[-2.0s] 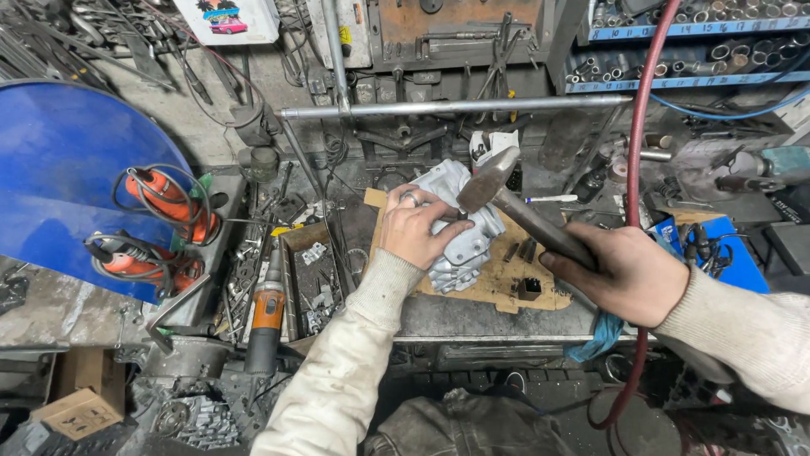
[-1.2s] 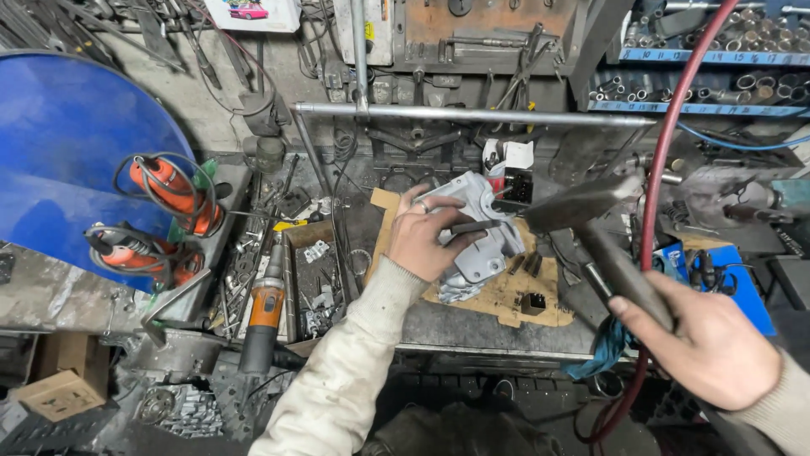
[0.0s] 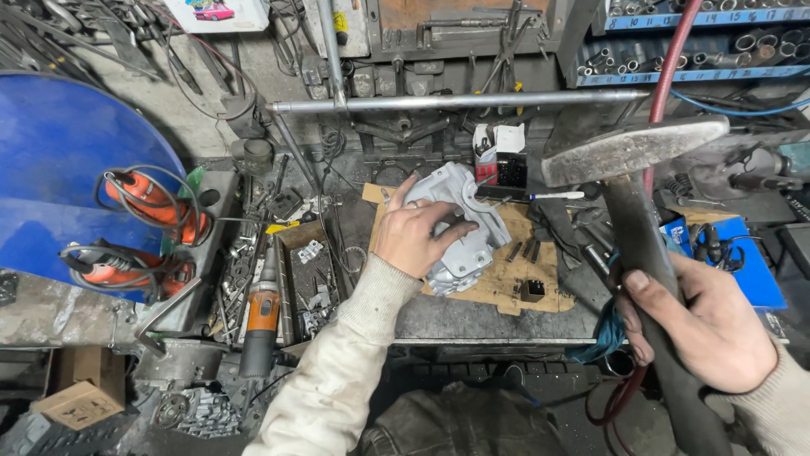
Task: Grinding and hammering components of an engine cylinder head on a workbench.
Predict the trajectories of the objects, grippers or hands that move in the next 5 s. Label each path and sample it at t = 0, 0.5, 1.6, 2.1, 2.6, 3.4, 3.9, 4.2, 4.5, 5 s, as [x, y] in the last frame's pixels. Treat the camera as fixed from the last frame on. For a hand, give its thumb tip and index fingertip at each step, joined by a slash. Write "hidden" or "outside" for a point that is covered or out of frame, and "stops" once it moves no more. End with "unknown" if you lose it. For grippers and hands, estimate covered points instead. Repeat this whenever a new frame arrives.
hammer with dark handle: [637, 237] [612, 238] [539, 233] [628, 221] [705, 258] [709, 260] [700, 264] [649, 251] [591, 250] [567, 244]
small steel stamping punch: [452, 219] [451, 222] [456, 224] [446, 222] [519, 306] hidden hidden hidden hidden hidden
small steel stamping punch: [535, 251] [535, 251] [535, 251] [535, 251] [535, 251] [557, 253] [576, 254] [528, 293] [463, 225] [454, 222]
left hand: [474, 228]/[457, 211] [475, 229]/[457, 216] [476, 234]/[462, 218] [468, 232]/[456, 215] [524, 313]/[521, 301] [559, 271]/[548, 267] [581, 265]/[571, 259] [546, 298]/[526, 286] [481, 234]/[461, 222] [472, 225]/[453, 219]
right hand: [634, 278]/[629, 290] [609, 282]/[606, 291] [549, 279]/[566, 259] [622, 271]/[641, 259] [696, 281]/[703, 299] [713, 282]/[710, 294] [704, 283]/[707, 303] [653, 273]/[659, 294] [597, 279]/[599, 295] [570, 286]/[582, 270]

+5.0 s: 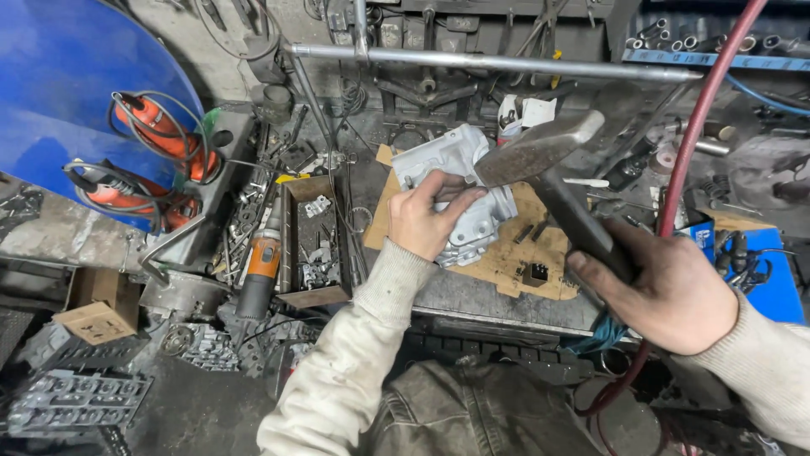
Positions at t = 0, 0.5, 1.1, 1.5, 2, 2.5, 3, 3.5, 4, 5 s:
hammer with dark handle: [576, 222] [557, 215] [561, 207] [564, 229] [680, 239] [704, 253] [740, 242] [730, 229] [673, 233] [609, 253]
small steel stamping punch: [461, 186] [458, 194] [461, 197] [457, 202] [438, 210] [547, 276] hidden hidden hidden hidden
small steel stamping punch: [538, 231] [538, 231] [538, 231] [538, 231] [538, 231] [538, 231] [538, 231] [554, 241] [547, 283] [484, 201]
left hand: [479, 192]/[460, 184] [481, 203]/[465, 188] [485, 210]/[467, 197] [475, 207]/[463, 196] [450, 219]/[445, 201] [559, 291]/[550, 280] [581, 275]/[556, 256] [555, 250]/[548, 246] [560, 289]/[552, 276] [505, 210]/[487, 196]
right hand: [572, 266]/[588, 252] [557, 260]/[580, 249] [572, 262]/[598, 260] [581, 280]/[613, 262] [664, 281]/[683, 284] [701, 287]/[724, 297] [741, 268]/[742, 267] [737, 251]/[753, 266] [676, 258]/[672, 265] [597, 283]/[610, 303]

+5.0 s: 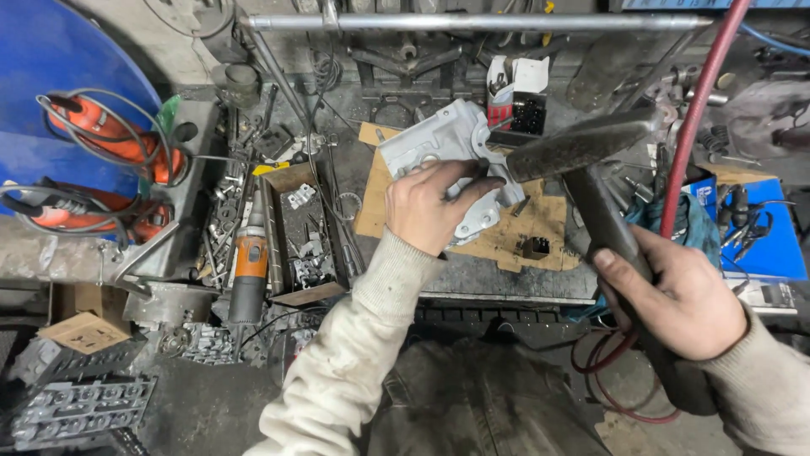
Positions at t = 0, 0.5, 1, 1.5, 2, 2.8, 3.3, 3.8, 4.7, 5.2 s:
hammer with dark handle: [606, 222] [593, 201] [582, 191] [580, 197] [578, 196] [578, 205] [711, 191] [652, 187] [747, 240] [679, 255]
small steel stamping punch: [471, 174] [470, 181] [471, 180] [467, 185] [465, 184] [460, 191] [461, 179] [456, 174] [531, 289] [537, 256]
left hand: [494, 182]/[473, 167] [492, 188]/[468, 170] [490, 191]/[469, 174] [491, 190]/[468, 175] [490, 189]/[467, 174] [488, 187]/[465, 178] [483, 188]/[466, 174] [478, 185]/[456, 174] [545, 292]/[534, 278] [551, 262]/[536, 257]
right hand: [594, 254]/[608, 274] [602, 254]/[631, 249] [599, 244]/[628, 233] [596, 247]/[630, 240] [587, 247]/[631, 240] [607, 257]/[635, 230] [700, 242]/[702, 229] [635, 239]/[662, 219] [726, 276]/[731, 282] [680, 280]/[678, 293]

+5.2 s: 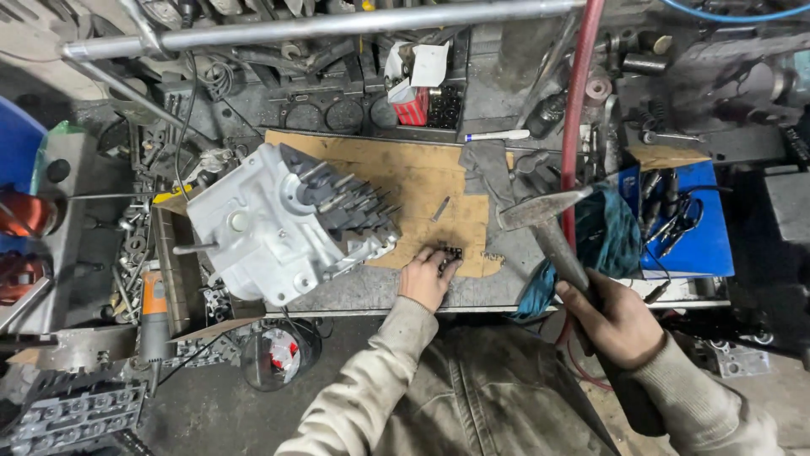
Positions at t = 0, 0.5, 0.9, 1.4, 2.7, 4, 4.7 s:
hammer with dark handle: [564, 260] [533, 229] [510, 237] [536, 233] [461, 261] [352, 245] [329, 232]
small steel stamping punch: [440, 208] [440, 208] [445, 225] [457, 266] [176, 291] [239, 234] [243, 233]
left hand: [459, 264]/[445, 259] [461, 267]/[450, 250] [426, 232]/[424, 229] [459, 262]/[454, 248] [204, 323]/[184, 262] [263, 241]/[247, 218] [267, 238]/[248, 215]
right hand: [561, 289]/[566, 299] [531, 252]/[543, 270] [518, 255]/[518, 258] [539, 257]/[539, 273] [459, 288]/[450, 298] [360, 306]/[408, 300] [351, 299]/[392, 288]

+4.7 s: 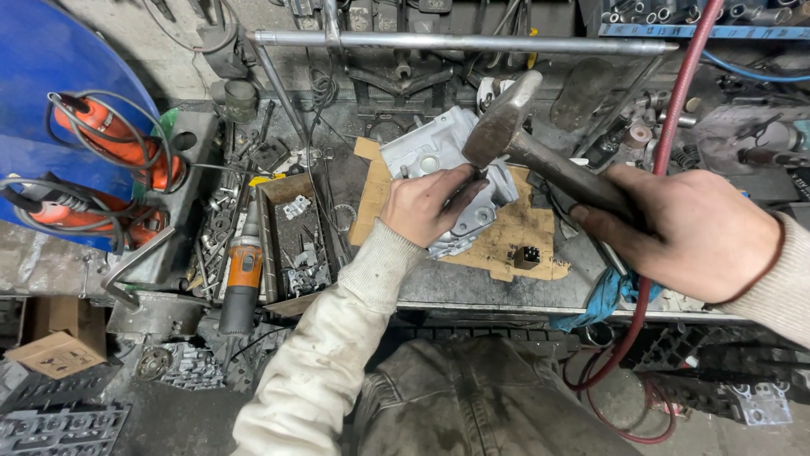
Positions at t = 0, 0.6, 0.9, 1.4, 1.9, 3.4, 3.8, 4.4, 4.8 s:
hammer with dark handle: [566, 174] [566, 181] [566, 183] [651, 182] [718, 152] [563, 184] [626, 153] [660, 253] [660, 288]
small steel stamping punch: [468, 181] [466, 181] [467, 180] [471, 185] [468, 180] [468, 182] [472, 181] [496, 301] [521, 270]
left hand: [478, 190]/[469, 170] [478, 189]/[469, 169] [478, 187]/[468, 169] [476, 197]/[472, 173] [471, 189]/[464, 166] [478, 189]/[469, 171] [481, 190]/[473, 173] [510, 302]/[502, 282] [532, 271]/[523, 266]
right hand: [588, 223]/[615, 219] [582, 231]/[619, 218] [590, 232]/[621, 219] [656, 241]/[694, 230] [695, 193]/[700, 193] [577, 229]/[605, 219] [622, 213]/[646, 201] [661, 295]/[666, 288] [658, 314]/[674, 327]

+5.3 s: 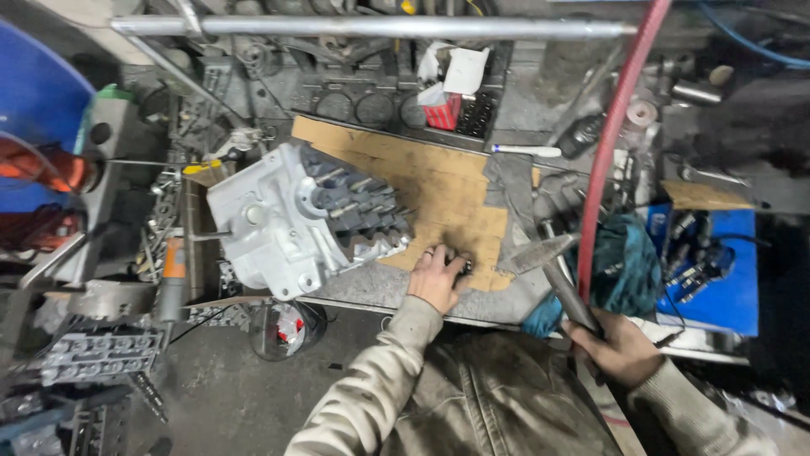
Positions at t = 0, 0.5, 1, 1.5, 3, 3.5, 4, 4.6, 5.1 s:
hammer with dark handle: [566, 295] [536, 272] [536, 300] [527, 300] hidden hidden [483, 193] [457, 217] [455, 262]
small black punch set holder: [463, 265] [463, 265] [463, 265] [448, 259] outside outside stops
large square steel punch: hidden hidden hidden hidden hidden hidden outside [87, 161] [168, 221]
left hand: [467, 280]/[466, 257] [456, 263]/[461, 245] [449, 277]/[442, 230] [446, 272]/[439, 248] outside outside outside [11, 164]/[56, 135] [171, 230]/[175, 204]
right hand: [566, 327]/[576, 340] [532, 302]/[544, 309] [531, 332]/[543, 334] [522, 328]/[532, 326] unknown

